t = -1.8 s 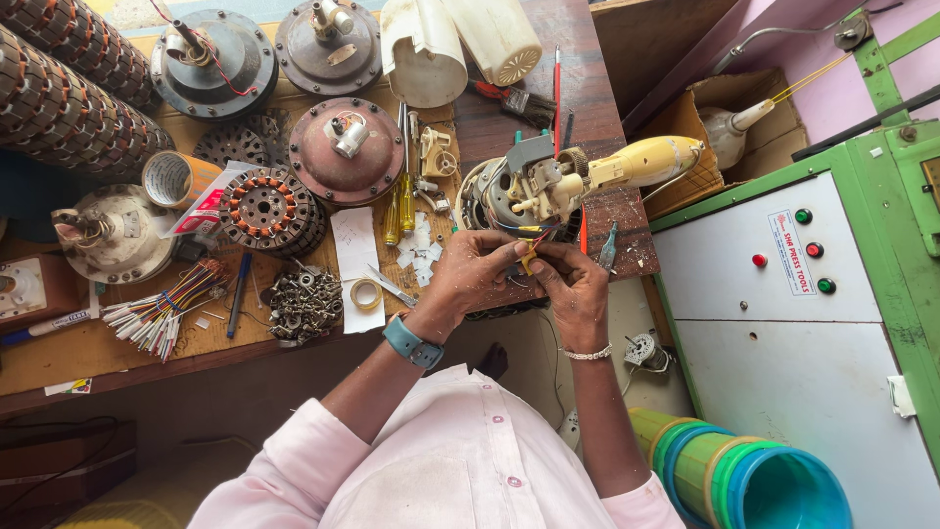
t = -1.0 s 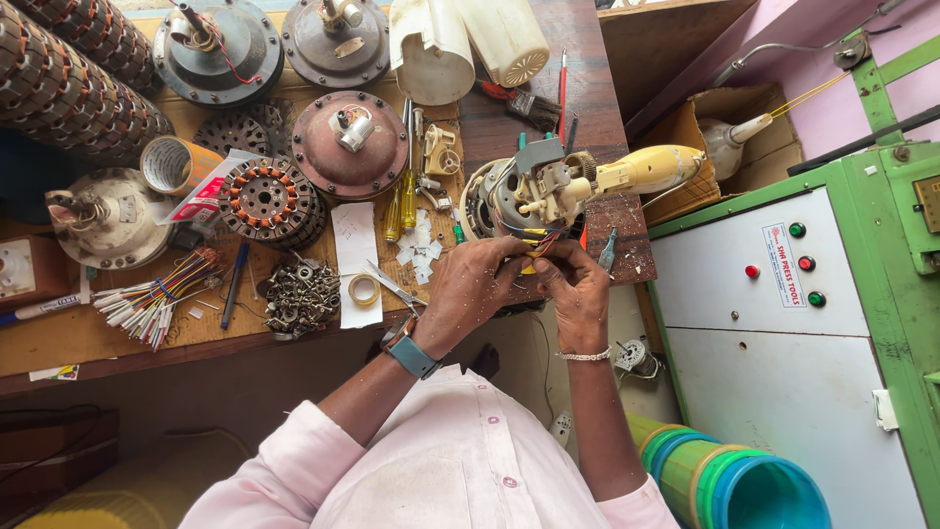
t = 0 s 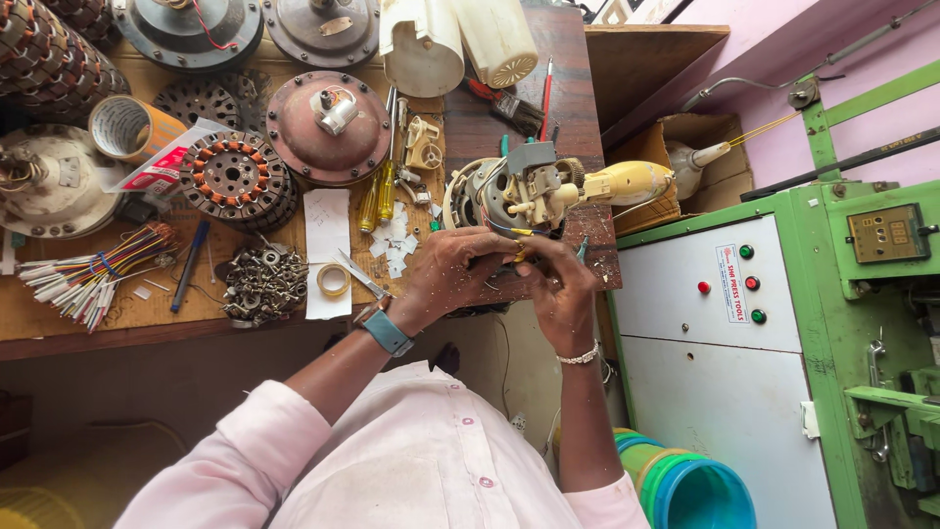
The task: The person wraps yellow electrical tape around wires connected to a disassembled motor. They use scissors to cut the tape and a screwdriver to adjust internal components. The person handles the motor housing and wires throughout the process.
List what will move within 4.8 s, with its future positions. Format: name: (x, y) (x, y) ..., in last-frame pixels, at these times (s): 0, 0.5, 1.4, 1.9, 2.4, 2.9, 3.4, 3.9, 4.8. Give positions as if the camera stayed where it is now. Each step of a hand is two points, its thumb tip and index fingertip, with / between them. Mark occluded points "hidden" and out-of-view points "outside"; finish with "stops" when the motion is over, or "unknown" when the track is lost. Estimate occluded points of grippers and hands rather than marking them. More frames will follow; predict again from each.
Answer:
left hand: (504, 258)/(512, 245) (509, 261)/(509, 249) (510, 262)/(507, 247) (528, 288)/(512, 254) (525, 297)/(508, 257) (520, 299)/(533, 251) (514, 274)/(513, 248) (517, 298)/(530, 252) (514, 271)/(519, 254)
right hand: (519, 264)/(528, 240) (519, 264)/(525, 245) (518, 263)/(527, 262) (530, 272)/(546, 244) (527, 259)/(526, 257) (537, 257)/(532, 261) (562, 253)/(526, 257) (542, 248)/(529, 247) (529, 258)/(520, 257)

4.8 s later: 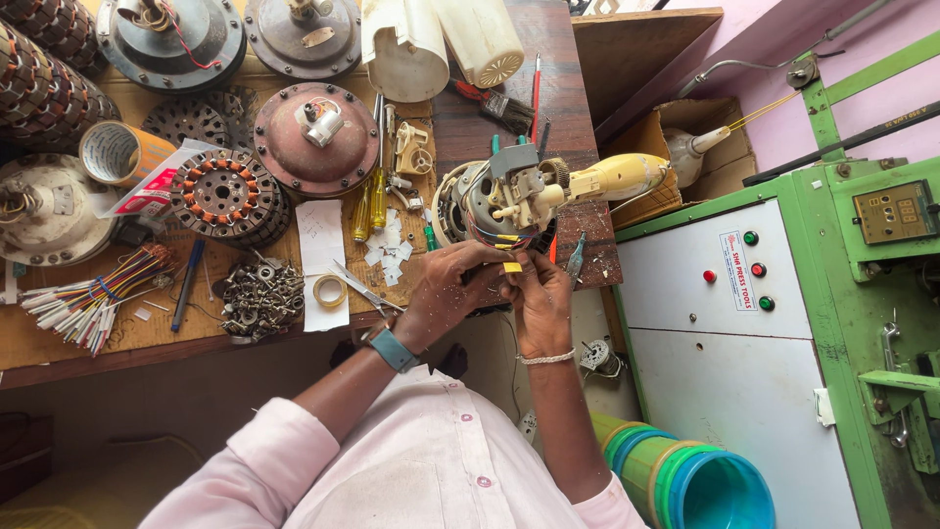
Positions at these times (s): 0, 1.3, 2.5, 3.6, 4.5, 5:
short piece of yellow tape: (513, 267) hidden (519, 274) (513, 251) (511, 243) (499, 238)
left hand: (505, 271)/(508, 255) (486, 286)/(511, 248) (501, 293)/(517, 252) (502, 261)/(494, 245) (497, 278)/(510, 248) (519, 294)/(506, 254)
right hand: (521, 257)/(512, 256) (521, 259)/(508, 266) (526, 271)/(519, 283) (523, 251)/(520, 260) (530, 246)/(521, 255) (547, 263)/(533, 264)

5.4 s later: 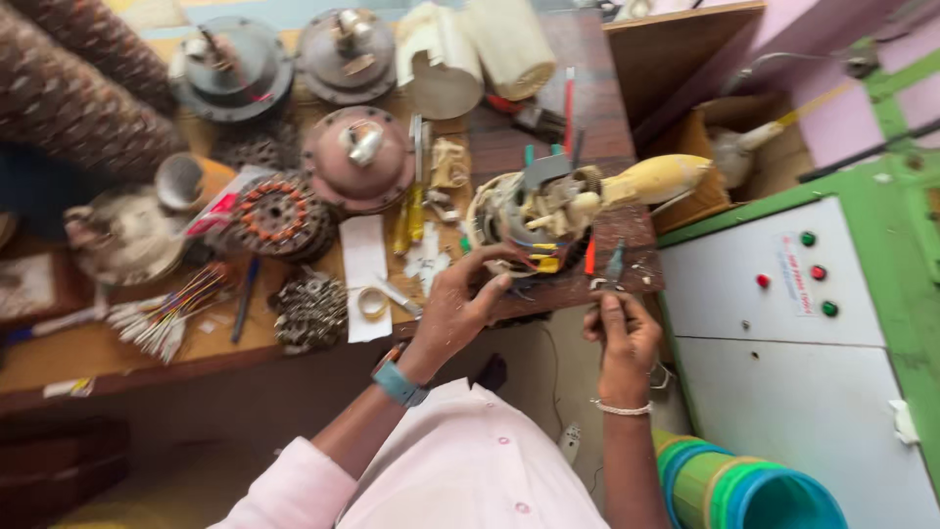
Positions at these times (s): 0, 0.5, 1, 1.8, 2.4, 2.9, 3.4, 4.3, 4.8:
bunch of motor wires: (543, 256) (565, 270) (567, 269) (570, 277) (567, 277) (572, 282) (570, 287) (577, 283) (580, 279)
short piece of yellow tape: (546, 264) (564, 279) (561, 278) (564, 284) (559, 288) (563, 295) (566, 305) (575, 304) (580, 297)
left hand: (524, 283)/(532, 259) (549, 302)/(551, 273) (557, 288)/(551, 281) (560, 282)/(550, 280) (556, 288)/(543, 295) (557, 298)/(550, 286) (561, 300)/(562, 291) (560, 313)/(571, 294) (571, 310)/(571, 285)
right hand: (626, 304)/(611, 303) (609, 308)/(593, 309) (581, 296)/(563, 292) (579, 294)/(570, 293) (563, 297)/(563, 280) (567, 303)/(569, 298) (566, 316)/(570, 312) (584, 298)/(579, 284) (580, 292)/(589, 284)

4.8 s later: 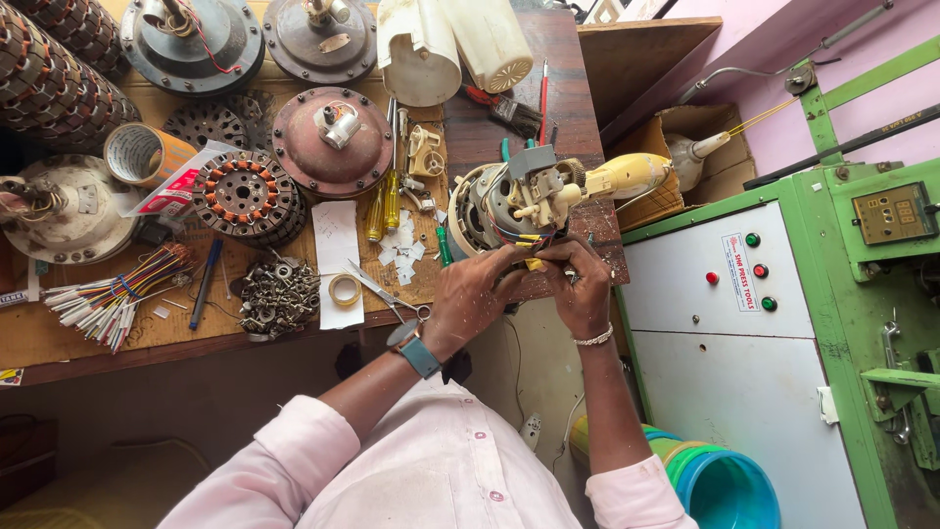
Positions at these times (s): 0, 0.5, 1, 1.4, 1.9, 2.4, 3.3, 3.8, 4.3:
bunch of motor wires: (535, 245) (536, 245) (540, 242) (539, 242) (539, 246) (533, 244) (553, 249) (527, 241) (530, 238)
short piece of yellow tape: (533, 263) (533, 258) (534, 251) (533, 257) (531, 265) (532, 255) (553, 264) (522, 259) hidden
right hand: (534, 259)/(543, 251) (536, 261)/(540, 251) (534, 256)/(539, 249) (537, 258)/(543, 254) (529, 263)/(530, 253) (536, 258)/(543, 241) (554, 274)/(559, 260) (530, 261)/(530, 249) (534, 257)/(538, 249)

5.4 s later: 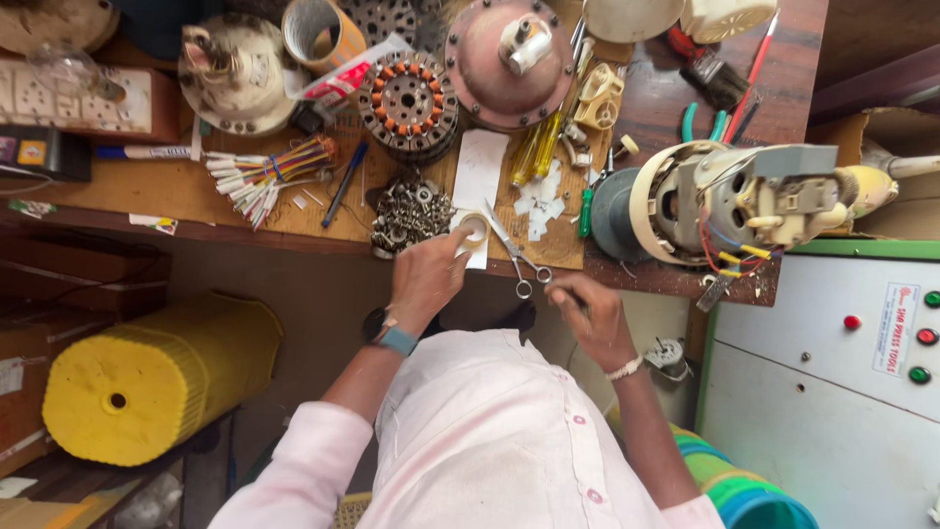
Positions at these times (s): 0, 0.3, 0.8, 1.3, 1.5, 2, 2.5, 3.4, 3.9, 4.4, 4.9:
yellow electrical tape roll: (472, 231) (507, 241) (551, 263) (545, 268) (548, 273) (549, 289) (552, 281) (543, 288) (547, 284) (542, 277) (535, 276)
left hand: (465, 251)/(468, 233) (494, 260)/(495, 246) (521, 284)/(541, 269) (542, 284)/(547, 255) (543, 282)/(546, 259) (539, 281)/(541, 263) (540, 287)/(541, 272) (545, 276)/(535, 266) (539, 276)/(531, 263) (507, 250)/(530, 249) (545, 280)/(557, 262)
right hand: (556, 290)/(554, 286) (560, 265)/(555, 266) (574, 270)/(558, 258) (553, 288)/(545, 261) (553, 294)/(548, 262) (560, 301)/(550, 278) (561, 299)/(556, 273) (550, 308)/(551, 286) (549, 304)/(551, 281) (547, 302)/(551, 279) (531, 305)/(531, 285)

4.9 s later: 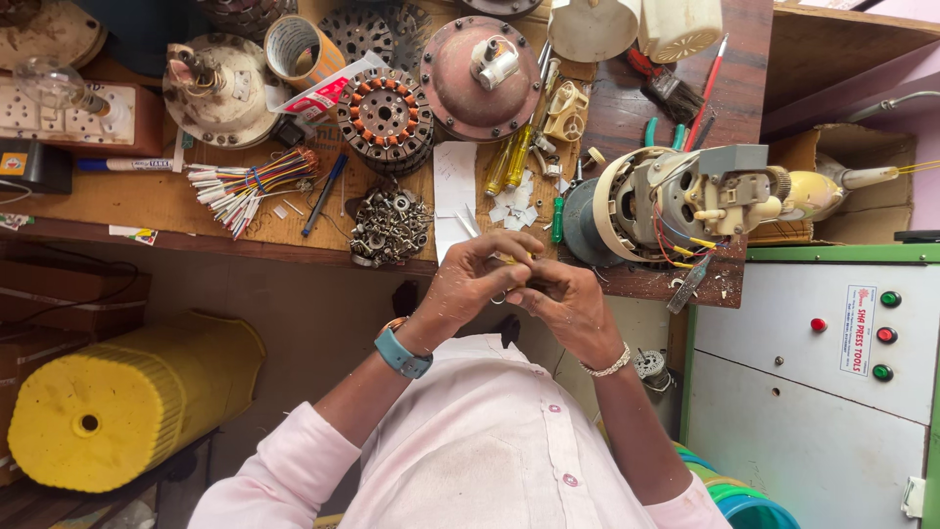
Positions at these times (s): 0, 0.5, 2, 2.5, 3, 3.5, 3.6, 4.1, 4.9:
yellow electrical tape roll: (513, 266) (516, 269) (449, 248) (450, 233) (450, 237) (460, 220) (461, 219) (465, 221) (439, 236)
steel scissors: (485, 254) (485, 254) (488, 276) (509, 269) (505, 266) (505, 266) (505, 266) (503, 271) (485, 237)
left hand: (522, 268)/(533, 251) (516, 261)/(529, 246) (447, 209)/(443, 212) (470, 195)/(462, 183) (482, 202)/(475, 197) (497, 215)/(486, 207) (495, 215)/(486, 208) (499, 216)/(492, 206) (451, 167)/(467, 163)
right hand: (510, 294)/(510, 276) (511, 293)/(509, 275) (507, 318)/(524, 267) (524, 332)/(522, 290) (529, 324)/(520, 286) (523, 322)/(522, 296) (523, 322)/(523, 299) (515, 326)/(516, 299) (505, 273)/(515, 248)

